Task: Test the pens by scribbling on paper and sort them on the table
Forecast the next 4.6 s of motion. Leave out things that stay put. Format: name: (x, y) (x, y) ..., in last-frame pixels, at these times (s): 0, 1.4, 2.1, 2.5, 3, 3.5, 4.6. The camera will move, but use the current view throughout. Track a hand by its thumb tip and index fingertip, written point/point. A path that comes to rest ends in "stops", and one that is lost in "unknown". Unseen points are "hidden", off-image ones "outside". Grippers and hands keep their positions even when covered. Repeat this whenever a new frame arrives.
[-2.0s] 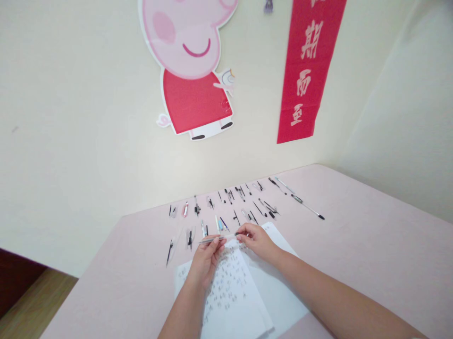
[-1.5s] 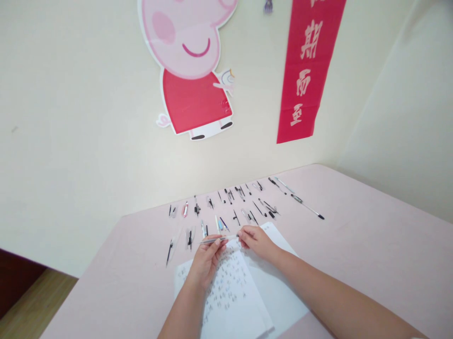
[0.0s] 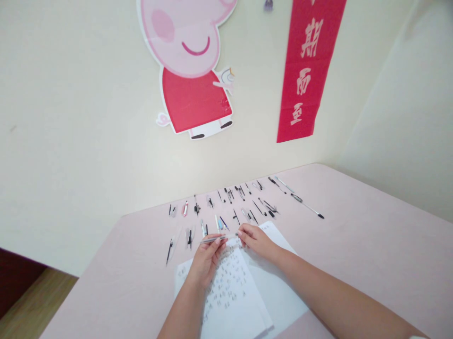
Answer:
clear pen with black end: (219, 238) (220, 238) (221, 239) (221, 238) (221, 238) (225, 254) (264, 229)
left hand: (222, 239)/(220, 236) (222, 239)/(221, 236) (223, 241)/(222, 237) (222, 239)/(220, 236) (222, 239)/(221, 237) (223, 239)/(226, 250) (234, 246)/(237, 250)
right hand: (237, 232)/(242, 241) (237, 232)/(242, 241) (237, 232)/(244, 243) (237, 229)/(243, 243) (237, 231)/(244, 243) (236, 242)/(225, 230) (251, 241)/(251, 240)

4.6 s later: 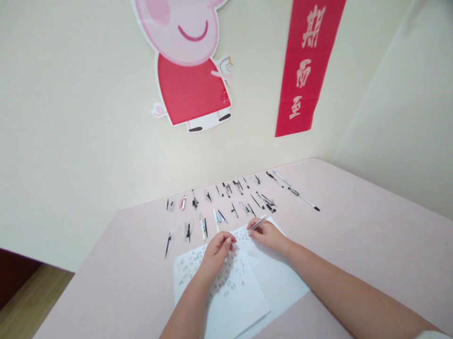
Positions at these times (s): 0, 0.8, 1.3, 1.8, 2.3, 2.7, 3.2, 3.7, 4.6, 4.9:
clear pen with black end: (262, 221) (257, 227) (257, 227) (258, 227) (259, 224) (266, 231) (264, 229) (264, 224) (254, 225) (253, 227)
left hand: (233, 238)/(236, 241) (233, 251)/(244, 248) (233, 251)/(244, 248) (233, 251)/(243, 248) (233, 250)/(243, 248) (233, 251)/(243, 248) (246, 256)/(257, 251) (245, 253)/(255, 245) (231, 240)/(236, 236) (233, 241)/(237, 237)
right hand: (249, 233)/(249, 232) (253, 241)/(250, 242) (254, 240)/(251, 242) (255, 242)/(251, 244) (253, 235)/(251, 235) (251, 230)/(245, 232) (251, 229)/(243, 228) (251, 227)/(249, 226) (251, 227)/(250, 226) (249, 230)/(249, 229)

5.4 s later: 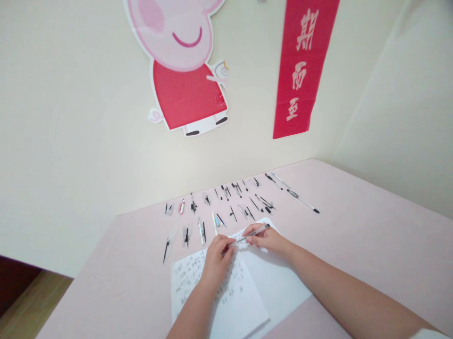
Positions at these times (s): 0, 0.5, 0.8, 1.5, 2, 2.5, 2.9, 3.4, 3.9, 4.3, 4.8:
clear pen with black end: (250, 235) (247, 234) (246, 235) (246, 234) (246, 235) (246, 235) (245, 233) (239, 236) (259, 213) (286, 201) (294, 200)
left hand: (233, 247)/(237, 244) (232, 246)/(234, 245) (230, 246)/(233, 246) (230, 245)/(234, 246) (230, 246)/(235, 246) (230, 245)/(235, 246) (228, 244)/(233, 243) (222, 242)/(225, 238) (223, 243)/(217, 227) (227, 246)/(227, 235) (227, 246)/(229, 238)
right hand: (245, 240)/(244, 237) (249, 229)/(249, 235) (248, 231)/(247, 235) (249, 230)/(246, 237) (248, 230)/(247, 239) (247, 231)/(244, 240) (246, 230)/(243, 236) (249, 238)/(245, 238) (264, 217)/(262, 220) (292, 205)/(291, 210) (299, 205)/(300, 211)

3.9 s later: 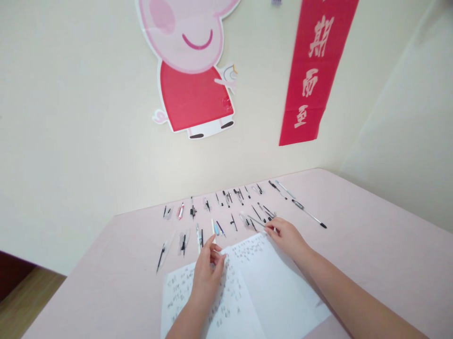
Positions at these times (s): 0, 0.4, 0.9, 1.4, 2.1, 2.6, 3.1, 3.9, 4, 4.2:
clear pen with black end: (262, 224) (290, 212) (299, 212) (298, 213) (302, 218) stops
left hand: (221, 255)/(215, 237) (225, 259)/(226, 246) (226, 259)/(228, 249) (227, 260)/(231, 252) (228, 264)/(234, 260) (231, 264)/(236, 264) (226, 267)/(231, 268) stops
right hand: (267, 229)/(264, 232) (297, 217)/(296, 222) (305, 218)/(306, 225) (303, 218)/(306, 223) (279, 230)/(278, 234) (275, 237)/(273, 233) (281, 222)/(279, 221) (270, 215)/(273, 211) (271, 214)/(273, 212) (274, 215)/(274, 212)

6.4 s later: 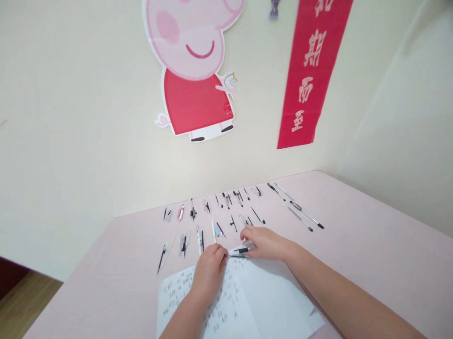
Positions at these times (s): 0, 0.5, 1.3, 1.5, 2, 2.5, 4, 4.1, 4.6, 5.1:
pen with black grip: (236, 251) (222, 239) (213, 234) (214, 235) (215, 237) (218, 239) (226, 244) (226, 244) (221, 239) (221, 239)
thin black ink refill: (238, 256) (235, 254) (247, 225) (247, 225) (246, 227) (254, 225) hidden hidden hidden hidden
left hand: (225, 256)/(229, 258) (217, 249)/(220, 248) (209, 244)/(210, 242) (208, 245)/(210, 244) (209, 246)/(212, 245) (210, 247)/(213, 246) (217, 250)/(221, 249) (217, 249)/(221, 249) (213, 248)/(214, 241) (215, 247)/(218, 243)
right hand: (249, 256)/(242, 242) (251, 254)/(249, 255) (262, 229)/(258, 231) (261, 228)/(258, 230) (260, 230)/(257, 232) (269, 223)/(260, 226) (243, 239)/(237, 231) (242, 239)/(236, 231) (253, 240)/(248, 242) (254, 252)/(248, 253)

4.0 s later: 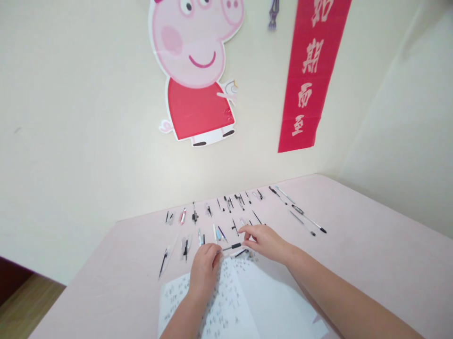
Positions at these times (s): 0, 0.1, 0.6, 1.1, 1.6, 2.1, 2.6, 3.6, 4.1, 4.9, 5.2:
left hand: (218, 254)/(223, 252) (219, 253)/(223, 253) (215, 252)/(216, 244) (216, 251)/(219, 246) (217, 252)/(220, 248) (221, 254)/(225, 250) stops
right hand: (245, 243)/(238, 234) (244, 243)/(238, 235) (255, 243)/(250, 245) (255, 256)/(250, 257) (251, 240)/(248, 241) (249, 238)/(247, 234) (249, 240)/(247, 239) (245, 242)/(244, 244) stops

